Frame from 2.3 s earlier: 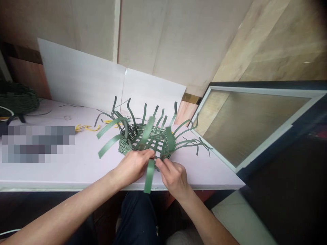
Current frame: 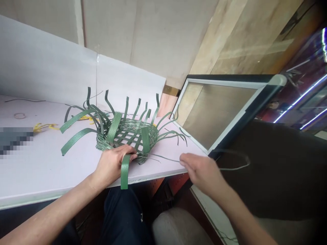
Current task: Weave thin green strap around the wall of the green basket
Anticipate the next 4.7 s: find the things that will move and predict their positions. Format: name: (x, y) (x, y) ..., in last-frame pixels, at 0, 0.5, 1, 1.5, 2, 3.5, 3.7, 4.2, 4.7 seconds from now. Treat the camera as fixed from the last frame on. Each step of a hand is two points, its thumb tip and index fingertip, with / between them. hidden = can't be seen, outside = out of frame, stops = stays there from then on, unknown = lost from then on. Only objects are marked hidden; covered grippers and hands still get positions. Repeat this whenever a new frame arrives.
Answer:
green woven basket: (127, 138) (129, 138) (134, 138) (134, 138) (135, 139) hidden (137, 138) stops
thin green strap: (176, 161) (188, 182) (180, 177) (180, 177) (183, 174) (153, 147) (152, 149) (185, 183) (183, 190)
left hand: (136, 154)/(134, 156) (137, 154)/(135, 155) (121, 162)/(126, 150) (135, 159)/(135, 149) (141, 155)/(139, 155) unknown
right hand: (182, 160)/(182, 166) (145, 159)/(146, 158) (141, 156)/(142, 163) (141, 156)/(142, 162) (149, 150)/(149, 155) (162, 143)/(162, 146) (159, 148)/(160, 152) (155, 160)/(152, 147) (154, 166)/(153, 151)

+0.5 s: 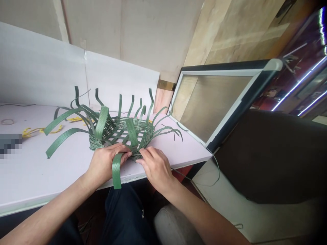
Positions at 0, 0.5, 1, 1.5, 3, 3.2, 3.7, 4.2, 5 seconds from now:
green woven basket: (122, 136) (126, 136) (127, 136) (128, 137) hidden (130, 136) (132, 137) (132, 136) (134, 134)
thin green strap: (184, 177) (176, 173) (176, 172) (178, 169) (147, 145) (147, 147) (181, 178) (179, 185) (177, 185)
left hand: (130, 152)/(130, 153) (114, 162)/(118, 149) (128, 158)/(128, 148) (135, 153)/(133, 153) unknown
right hand: (140, 157)/(141, 156) (135, 154)/(137, 162) (136, 155)/(137, 161) (143, 148)/(144, 153) (157, 140)/(157, 142) (154, 145)/(155, 148) (151, 157)/(147, 144) (150, 163)/(148, 148) (142, 174)/(139, 172)

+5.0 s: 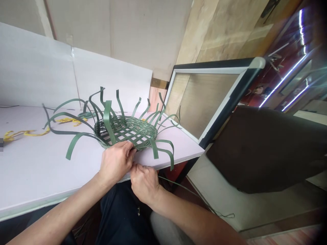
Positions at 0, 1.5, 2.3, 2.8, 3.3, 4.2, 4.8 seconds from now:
green woven basket: (126, 133) hidden (127, 134) (131, 135) (129, 135) (116, 134) (121, 134)
thin green strap: (171, 182) (184, 99) (194, 161) (189, 174) (147, 160) (175, 136) (166, 145)
right hand: (136, 173)/(133, 171) (116, 131)/(123, 136) (160, 143)/(161, 147) (161, 163)/(158, 162) (156, 166)/(151, 163) (108, 142)/(111, 148) (109, 129)/(117, 133)

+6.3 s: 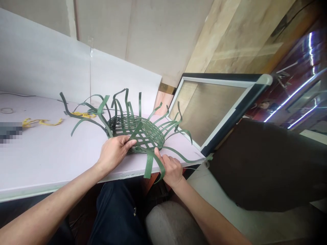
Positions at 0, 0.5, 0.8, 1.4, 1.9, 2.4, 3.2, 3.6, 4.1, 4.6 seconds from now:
thin green strap: (189, 165) (152, 158) (177, 170) (176, 173) (176, 176) (170, 186) (139, 194) (161, 173) (179, 153) (175, 188)
left hand: (136, 140)/(126, 150) (130, 147)/(128, 150) (127, 150)/(129, 145) (132, 154)/(136, 144) (128, 157)/(134, 149) (139, 154)/(146, 149) (119, 157)/(125, 153) (120, 144)/(115, 141) (124, 146)/(118, 151) (126, 146)/(121, 150)
right hand: (164, 158)/(157, 150) (157, 159)/(155, 158) (157, 161)/(151, 156) (155, 160)/(151, 158) (153, 160)/(151, 161) (152, 167)/(149, 164) (151, 213)/(145, 211) (171, 180)/(169, 185) (192, 163)/(187, 160) (197, 205)/(198, 216)

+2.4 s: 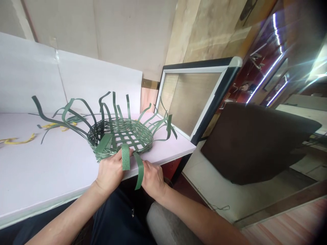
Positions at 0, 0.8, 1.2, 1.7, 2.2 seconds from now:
thin green strap: (166, 180) (137, 195) (155, 170) (167, 148) (170, 182)
left hand: (125, 156)/(132, 150) (102, 164)/(108, 158) (101, 150)/(97, 148) (106, 152)/(101, 158) (108, 151)/(104, 156)
right hand: (142, 167)/(138, 164) (145, 213)/(138, 212) (162, 176)/(162, 180) (172, 156)/(169, 155) (189, 194)/(191, 205)

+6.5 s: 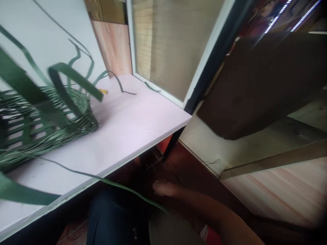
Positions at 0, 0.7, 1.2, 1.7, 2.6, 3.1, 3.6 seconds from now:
thin green strap: (105, 180) (105, 180) (105, 180) (105, 180) hidden (120, 228) (126, 179)

